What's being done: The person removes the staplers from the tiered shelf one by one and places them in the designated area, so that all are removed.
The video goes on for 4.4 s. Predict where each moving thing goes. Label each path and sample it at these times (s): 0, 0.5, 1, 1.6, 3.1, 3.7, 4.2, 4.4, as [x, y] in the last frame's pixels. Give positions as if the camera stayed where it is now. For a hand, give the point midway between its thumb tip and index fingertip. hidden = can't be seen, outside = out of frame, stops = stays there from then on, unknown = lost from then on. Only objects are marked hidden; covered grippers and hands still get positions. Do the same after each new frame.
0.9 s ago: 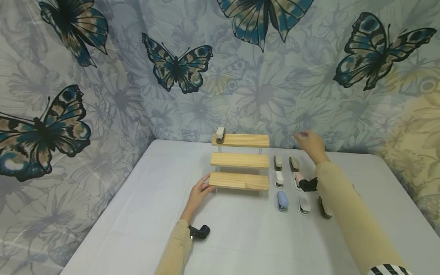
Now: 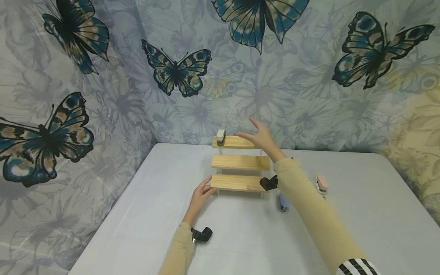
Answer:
small cream and gray stapler: [221, 137] [221, 137] [221, 137] [221, 136] [224, 138] [228, 138] [232, 140] [234, 141]
right hand: [249, 126] [233, 132] [232, 134] [228, 137] [231, 136] [235, 137] [239, 139] [241, 140]

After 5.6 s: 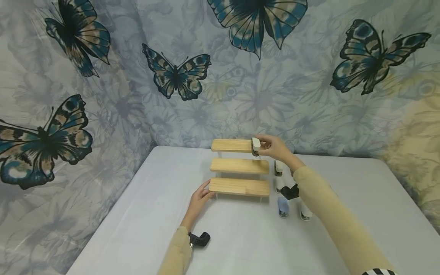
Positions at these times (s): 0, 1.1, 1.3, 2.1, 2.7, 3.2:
small cream and gray stapler: [256, 146] [288, 149] [296, 150] [308, 160] [312, 166] [313, 169]
right hand: [262, 144] [295, 147] [303, 150] [315, 160] [318, 164] [321, 167]

